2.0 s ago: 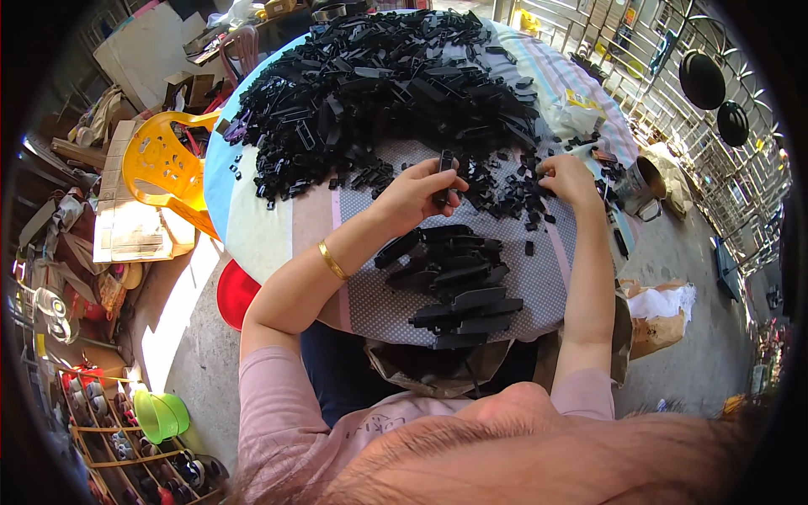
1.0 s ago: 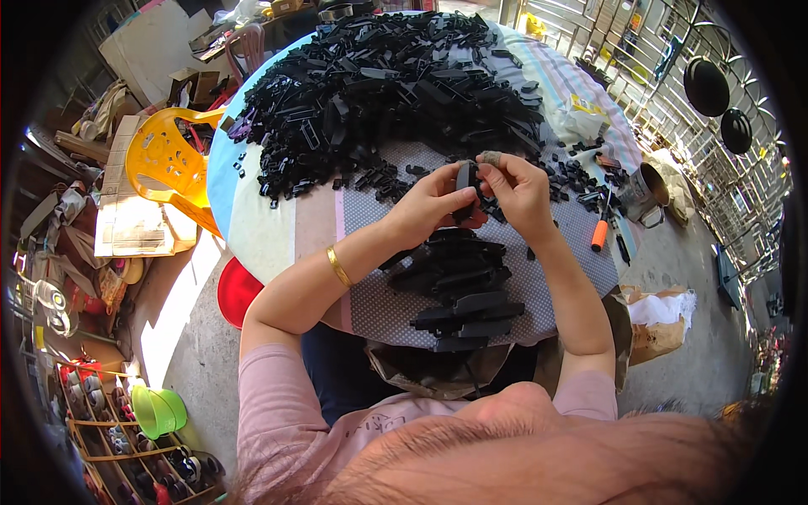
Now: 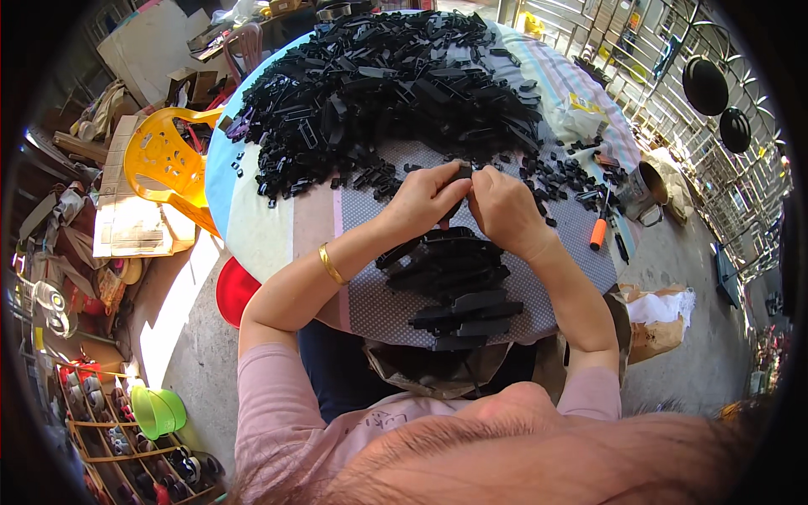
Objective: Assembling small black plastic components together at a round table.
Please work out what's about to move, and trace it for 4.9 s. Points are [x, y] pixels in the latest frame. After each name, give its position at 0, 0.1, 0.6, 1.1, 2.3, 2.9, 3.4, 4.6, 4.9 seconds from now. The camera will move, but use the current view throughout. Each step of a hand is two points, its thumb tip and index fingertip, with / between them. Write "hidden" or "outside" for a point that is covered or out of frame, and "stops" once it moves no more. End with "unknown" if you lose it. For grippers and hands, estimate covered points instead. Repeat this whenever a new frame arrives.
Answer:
large bunch of assembled black plastic shells: [448, 276] [448, 276] [448, 276] [448, 276] [465, 358] hidden hidden hidden hidden
left hand: [466, 184]/[464, 185] [466, 189]/[461, 195] [460, 180]/[476, 186] [463, 179]/[467, 177] [444, 389]/[445, 381] [429, 382]/[417, 378] unknown
right hand: [470, 196]/[477, 193] [471, 197]/[479, 194] [478, 179]/[488, 164] [475, 194]/[476, 161] [460, 388]/[470, 378] [462, 365]/[466, 361] [465, 335]/[466, 309] unknown

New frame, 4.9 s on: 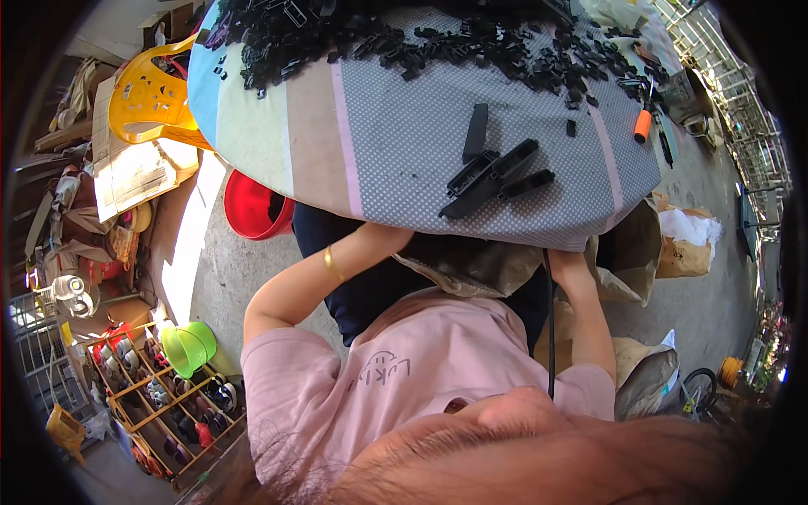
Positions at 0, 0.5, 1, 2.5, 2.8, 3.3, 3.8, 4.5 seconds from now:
small bunch of assembled black plastic shells: [492, 172] [495, 172] [466, 241] hidden hidden hidden hidden hidden
left hand: [432, 205]/[436, 181] [470, 220]/[478, 118] [441, 277]/[447, 269] [465, 219]/[463, 205] [488, 237]/[482, 224] [461, 248]/[476, 236] outside [482, 2]/outside
right hand: [539, 246]/[546, 223] [512, 201]/[515, 119] [498, 270]/[493, 253] [550, 258]/[535, 246] [559, 247]/[545, 235] [537, 76]/[544, 42] [470, 58]/[467, 38] [501, 38]/[521, 26]

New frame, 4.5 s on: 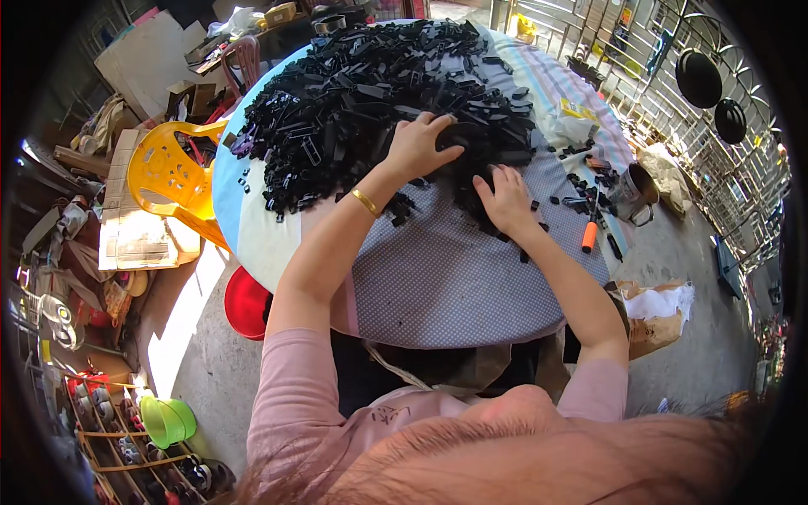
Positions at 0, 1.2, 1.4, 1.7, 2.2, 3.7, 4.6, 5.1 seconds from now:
long black plastic shell: hidden [451, 166] [450, 175] [441, 188] [441, 206] [448, 210] stops
left hand: [459, 152]/[450, 122] [433, 182]/[438, 177] [433, 186]/[438, 181] [429, 180]/[437, 173] [425, 175]/[448, 174] [440, 197]/[444, 204] [441, 200]/[442, 207] [443, 205]/[439, 208]
right hand: [473, 182]/[490, 167] [478, 168]/[471, 160] [483, 163]/[479, 152] [458, 188]/[458, 178] [459, 190]/[457, 182] [449, 210]/[463, 211] [451, 213]/[459, 211] [448, 221]/[456, 220]

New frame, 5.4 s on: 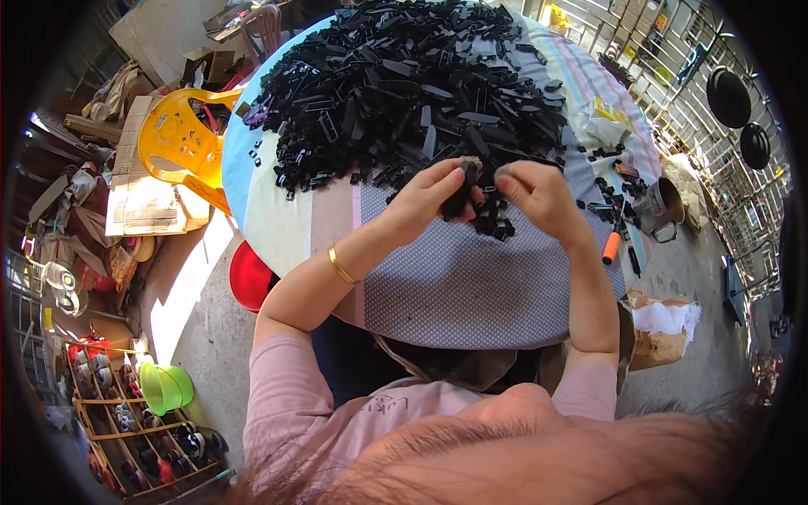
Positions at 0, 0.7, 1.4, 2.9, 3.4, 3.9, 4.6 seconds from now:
long black plastic shell: [458, 192] [454, 196] [464, 197] [470, 289] stops
left hand: [457, 169]/[475, 172] [453, 175]/[470, 179] [458, 170]/[472, 179] [494, 253]/[491, 230] [454, 170]/[471, 168] [452, 174]/[477, 179] [467, 194]/[474, 181]
right hand: [498, 182]/[504, 180] [497, 180]/[500, 172] [478, 186]/[480, 178] [548, 165]/[548, 149] [506, 202]/[511, 197] [506, 186]/[512, 177] [487, 185]/[492, 174]

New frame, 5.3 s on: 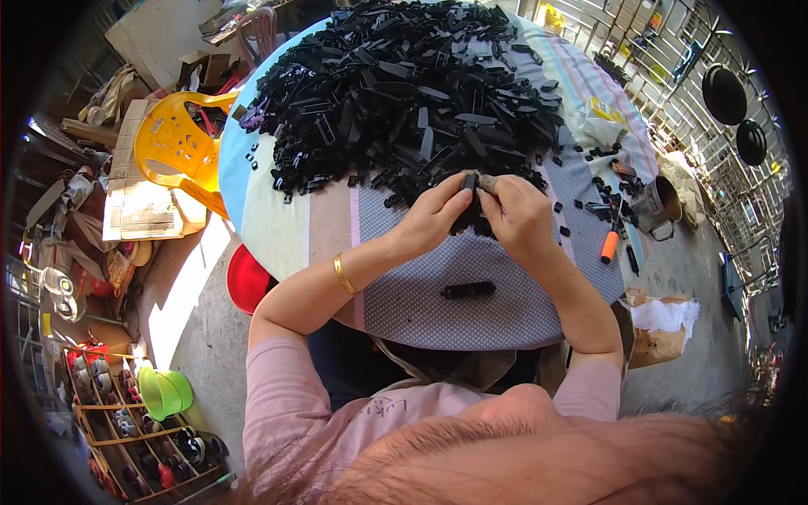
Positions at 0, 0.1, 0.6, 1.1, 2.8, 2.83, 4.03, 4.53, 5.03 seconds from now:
long black plastic shell: [468, 193] [472, 197] [472, 210] [473, 211] [459, 194] [459, 194] [473, 307] stops
long black plastic shell: hidden hidden hidden hidden hidden hidden [466, 176] [466, 171] [461, 194]
left hand: [469, 195]/[476, 180] [468, 195]/[473, 182] [469, 199]/[465, 209] [470, 200]/[465, 210] [458, 173]/[465, 176] [458, 174]/[464, 176] [485, 281]/[485, 254] [457, 182]/[455, 162] [453, 170]/[475, 175]
right hand: [484, 195]/[493, 193] [479, 201]/[488, 201] [476, 214]/[485, 216] [478, 216]/[487, 219] [479, 198]/[483, 193] [479, 199]/[484, 193] [537, 178]/[538, 170] [531, 162]/[532, 152] [484, 190]/[484, 174]

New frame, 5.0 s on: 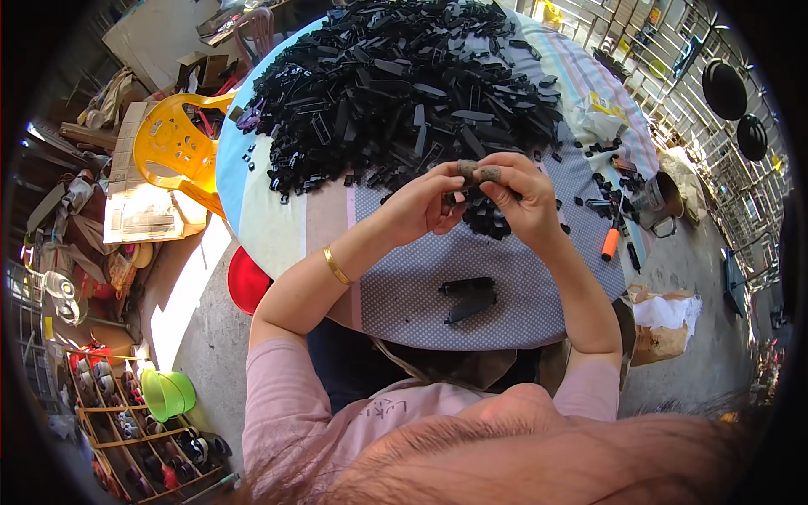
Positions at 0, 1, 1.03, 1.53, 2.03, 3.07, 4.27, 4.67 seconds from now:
long black plastic shell: [457, 192] [462, 203] [461, 203] [461, 207] [462, 213] [451, 199] [441, 192] [468, 273]
left hand: [449, 168]/[471, 173] [454, 182]/[465, 169] [454, 182]/[465, 171] [458, 188]/[466, 199] [460, 192]/[465, 201] [447, 172]/[466, 174] [450, 178]/[438, 170] [480, 243]/[471, 226]
right hand: [480, 187]/[480, 171] [477, 189]/[485, 186] [476, 192]/[483, 189] [473, 210]/[477, 208] [466, 218]/[473, 216] [479, 188]/[476, 176] [458, 243]/[457, 227] [531, 189]/[535, 179]

